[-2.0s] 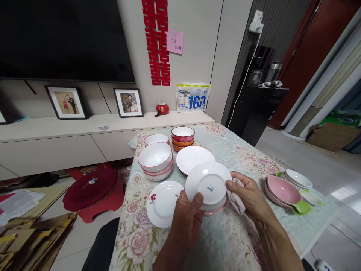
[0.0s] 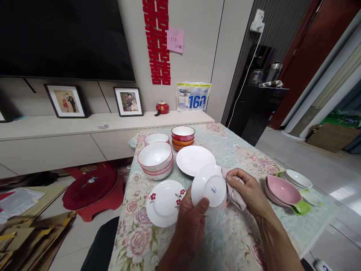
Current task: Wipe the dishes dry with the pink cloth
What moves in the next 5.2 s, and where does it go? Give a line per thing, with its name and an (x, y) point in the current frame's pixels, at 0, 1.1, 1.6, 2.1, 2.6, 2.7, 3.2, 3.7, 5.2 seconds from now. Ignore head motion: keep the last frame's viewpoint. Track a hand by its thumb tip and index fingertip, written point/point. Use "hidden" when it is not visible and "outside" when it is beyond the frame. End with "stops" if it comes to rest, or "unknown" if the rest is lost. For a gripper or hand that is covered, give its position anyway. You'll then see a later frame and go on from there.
small white plate with red flowers: (210, 189) (216, 196) (203, 188) (208, 193) (208, 193) (206, 190) (217, 201) (216, 206) (214, 198)
pink cloth: (235, 193) (233, 189) (208, 185) (219, 183) (219, 181) (223, 188) (241, 198) (208, 190) (223, 183)
left hand: (211, 196)/(206, 177) (223, 210)/(222, 190) (200, 188)/(203, 175) (206, 191)/(208, 176) (206, 192)/(209, 178) (203, 191)/(204, 175) (214, 201)/(214, 181) (223, 210)/(223, 199) (221, 209)/(221, 191)
right hand: (226, 176)/(228, 178) (228, 176)/(229, 179) (211, 189)/(210, 192) (217, 185)/(216, 187) (218, 180)/(217, 182) (220, 178)/(219, 176) (228, 181)/(221, 176) (215, 194)/(210, 197) (223, 183)/(221, 183)

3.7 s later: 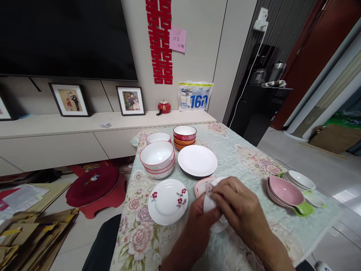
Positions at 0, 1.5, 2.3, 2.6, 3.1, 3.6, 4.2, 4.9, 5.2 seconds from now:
small white plate with red flowers: (218, 205) (216, 197) (222, 210) (216, 206) (218, 200) (219, 201) (216, 198) (212, 192) (219, 199)
pink cloth: (210, 189) (225, 183) (235, 192) (212, 188) (229, 182) (233, 189) (233, 185) (239, 198) (244, 200)
left hand: (225, 209)/(225, 198) (222, 209)/(222, 190) (226, 211)/(223, 190) (227, 212)/(227, 201) (224, 212)/(224, 194) (225, 214)/(226, 196) (222, 209)/(220, 185) (217, 203)/(212, 184) (221, 209)/(215, 182)
right hand: (216, 193)/(212, 196) (225, 182)/(223, 183) (230, 184)/(233, 189) (218, 191)/(215, 194) (227, 179)/(226, 181) (229, 177)/(225, 177) (230, 177)/(229, 179) (229, 179)/(230, 182) (231, 181)/(235, 185)

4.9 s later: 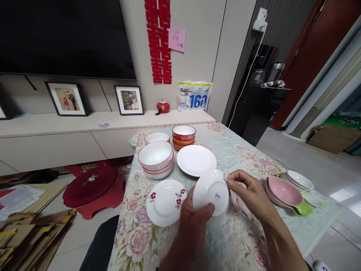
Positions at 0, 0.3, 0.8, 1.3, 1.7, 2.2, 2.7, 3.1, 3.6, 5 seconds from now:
small white plate with red flowers: (212, 193) (218, 200) (218, 206) (217, 200) (214, 206) (214, 202) (209, 195) (219, 208) (217, 209) (216, 200)
pink cloth: (238, 199) (244, 201) (219, 183) (233, 189) (210, 187) (208, 193) (237, 201) (236, 196) (214, 186) (225, 183)
left hand: (216, 204)/(211, 185) (221, 210)/(215, 183) (227, 214)/(227, 202) (224, 211)/(223, 191) (223, 209)/(223, 196) (222, 206)/(221, 190) (213, 200)/(207, 179) (226, 210)/(224, 193) (227, 219)/(227, 212) (220, 207)/(217, 186)
right hand: (228, 179)/(229, 183) (231, 182)/(235, 186) (222, 187)/(220, 188) (230, 177)/(225, 176) (218, 190)/(213, 191) (216, 194)/(212, 196) (226, 181)/(220, 176) (226, 181)/(221, 180) (217, 188)/(214, 194) (226, 184)/(223, 187)

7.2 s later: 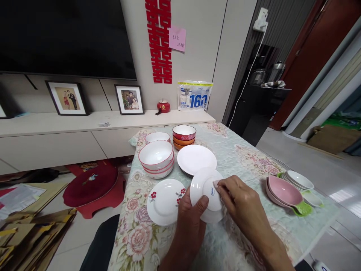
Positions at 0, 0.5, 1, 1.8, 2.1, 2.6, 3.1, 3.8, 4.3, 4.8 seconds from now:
small white plate with red flowers: (208, 195) (213, 198) (209, 193) (217, 178) (205, 189) (213, 206) (215, 209) hidden hidden (216, 214)
pink cloth: (217, 184) (217, 182) (236, 195) (243, 186) (211, 208) (224, 186) (213, 186) (218, 189) (235, 198) (220, 184)
left hand: (210, 194)/(205, 176) (213, 195)/(212, 182) (202, 190)/(200, 174) (201, 186)/(205, 174) (183, 182)/(209, 175) (195, 184)/(221, 183) (196, 186)/(219, 185) unknown
right hand: (218, 188)/(216, 191) (218, 186)/(217, 189) (228, 177)/(228, 180) (236, 188)/(235, 190) (217, 207)/(215, 215) (224, 189)/(218, 182) (216, 188)/(207, 178) (218, 183)/(214, 184) (228, 184)/(227, 187) (220, 181)/(219, 184)

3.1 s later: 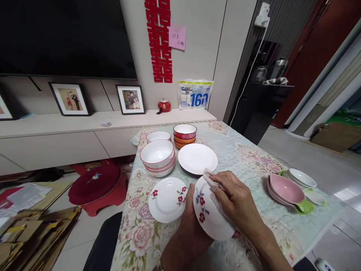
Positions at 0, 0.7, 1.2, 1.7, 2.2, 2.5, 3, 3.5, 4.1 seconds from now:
small white plate with red flowers: (215, 207) hidden hidden (216, 211) (208, 203) (210, 205) (214, 204) (217, 201) (218, 200)
pink cloth: (213, 184) (218, 187) (236, 195) (220, 182) (208, 195) (198, 194) (229, 192) (216, 179) (227, 184)
right hand: (216, 186)/(208, 176) (218, 181)/(215, 182) (229, 182)/(228, 185) (220, 179)/(219, 182) (213, 198)/(214, 204) (205, 196)/(204, 202) (225, 181)/(222, 179) (219, 180)/(217, 180) (229, 175)/(227, 176)

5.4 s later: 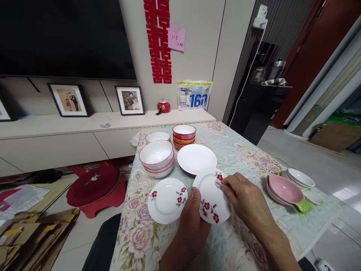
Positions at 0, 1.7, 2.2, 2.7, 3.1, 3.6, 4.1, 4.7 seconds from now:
small white plate with red flowers: (212, 196) (215, 198) (206, 191) (211, 195) (218, 205) (211, 195) (224, 193) (229, 200)
pink cloth: (219, 184) (230, 181) (205, 189) (220, 188) (215, 182) (237, 202) (252, 203) (262, 199)
left hand: (207, 202)/(205, 189) (200, 187)/(211, 182) (203, 194)/(204, 188) (211, 200)/(209, 190) (213, 202)/(217, 193) (195, 185)/(204, 180) (200, 187)/(201, 171) (218, 211)/(232, 200)
right hand: (222, 185)/(224, 190) (230, 176)/(230, 178) (208, 193)/(209, 200) (222, 187)/(224, 193) (219, 181)/(217, 185) (223, 181)/(221, 182) (233, 181)/(235, 186) (242, 175)/(236, 174)

